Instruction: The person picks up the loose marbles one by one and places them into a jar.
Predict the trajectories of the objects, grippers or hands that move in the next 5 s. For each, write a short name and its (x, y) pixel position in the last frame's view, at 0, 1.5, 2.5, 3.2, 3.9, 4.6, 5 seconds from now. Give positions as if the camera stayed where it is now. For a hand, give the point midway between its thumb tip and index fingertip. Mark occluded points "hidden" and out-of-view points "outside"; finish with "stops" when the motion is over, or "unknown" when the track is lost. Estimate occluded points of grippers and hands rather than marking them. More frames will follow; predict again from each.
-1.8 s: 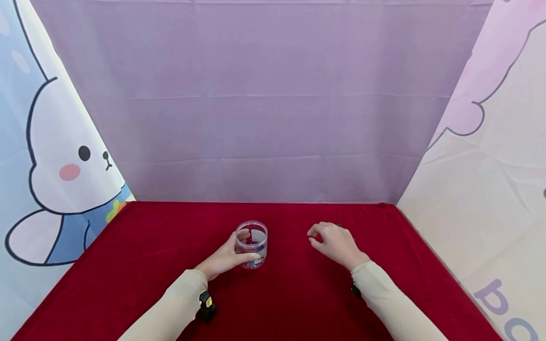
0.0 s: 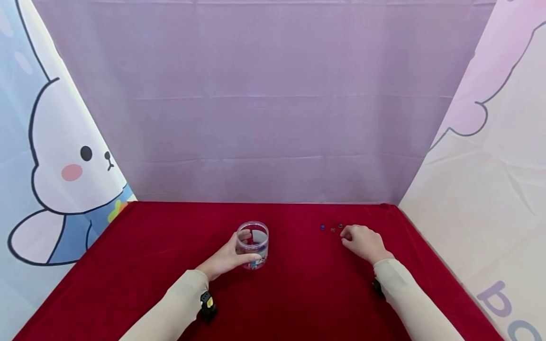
clear glass marble: hidden (345, 242) (336, 237) (323, 234) (311, 232) (298, 230) (290, 228)
right hand: (341, 241) (343, 244) (333, 239) (321, 236) (309, 234) (296, 233) (288, 231)

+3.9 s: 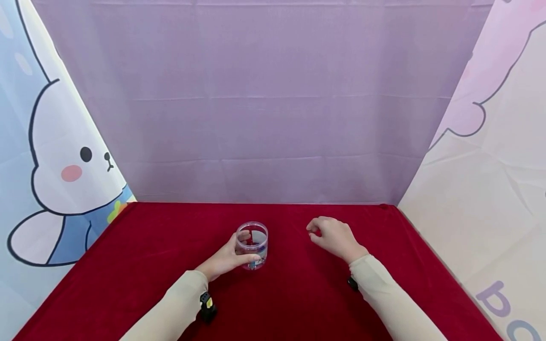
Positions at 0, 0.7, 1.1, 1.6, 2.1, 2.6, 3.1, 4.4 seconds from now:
clear glass marble: (310, 232) (297, 230) (289, 229) (275, 230) (262, 232) (256, 236) hidden hidden
right hand: (308, 234) (296, 233) (287, 231) (272, 232) (260, 234) (256, 237) (257, 237) (294, 242)

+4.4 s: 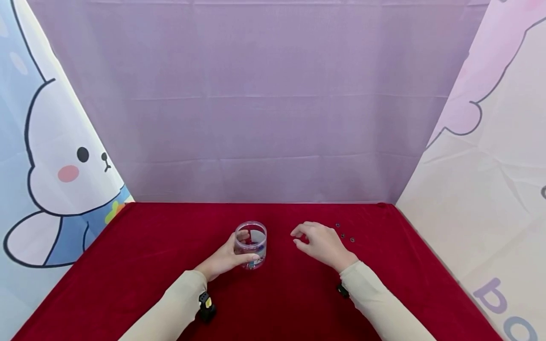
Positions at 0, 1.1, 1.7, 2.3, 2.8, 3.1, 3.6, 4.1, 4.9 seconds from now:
dark green glass marble: (352, 240) hidden hidden (351, 237) (351, 238) (352, 237) (348, 236) (338, 232) (319, 228)
right hand: (292, 241) (327, 242) (348, 238) (351, 239) (350, 241) (350, 241) (346, 239) (336, 234) (316, 230)

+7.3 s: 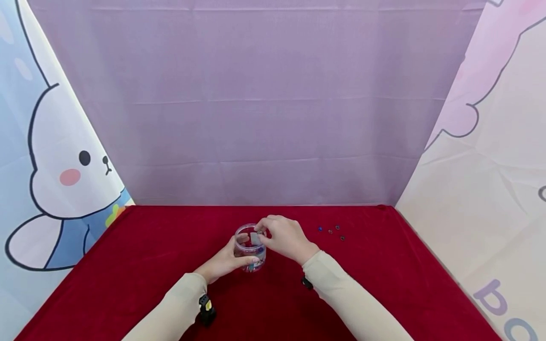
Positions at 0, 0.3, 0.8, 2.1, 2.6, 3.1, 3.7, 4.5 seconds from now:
right hand: (255, 235) (254, 237) (260, 235) (305, 236) (320, 235) (335, 233) (340, 237) (339, 239)

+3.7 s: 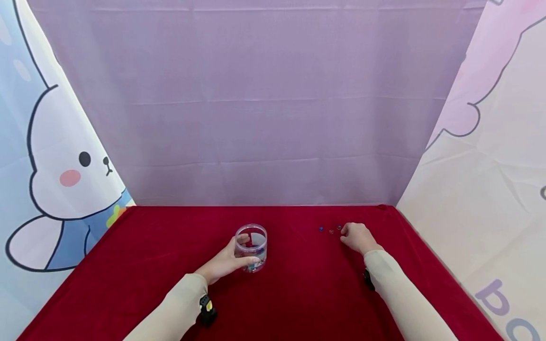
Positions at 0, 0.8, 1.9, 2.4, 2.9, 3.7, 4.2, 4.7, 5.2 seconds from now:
dark glass marble: (343, 237) (342, 237) (341, 237) (334, 231) (327, 228) (303, 226) (288, 228) (275, 229) (266, 230)
right hand: (341, 237) (339, 239) (339, 239) (333, 234) (325, 231) (301, 229) (286, 231) (272, 232) (263, 233)

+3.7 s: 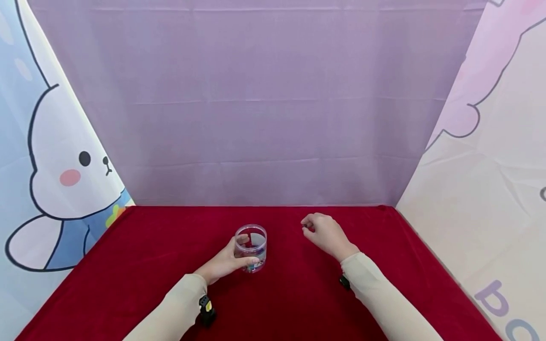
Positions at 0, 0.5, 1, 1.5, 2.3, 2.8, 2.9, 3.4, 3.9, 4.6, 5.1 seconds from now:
dark glass marble: (304, 226) (289, 228) (276, 229) (267, 230) (257, 236) hidden hidden hidden hidden hidden hidden
right hand: (301, 229) (286, 231) (273, 232) (263, 233) (254, 239) (260, 236) (262, 236) (275, 234) (284, 234) (304, 228) (317, 227)

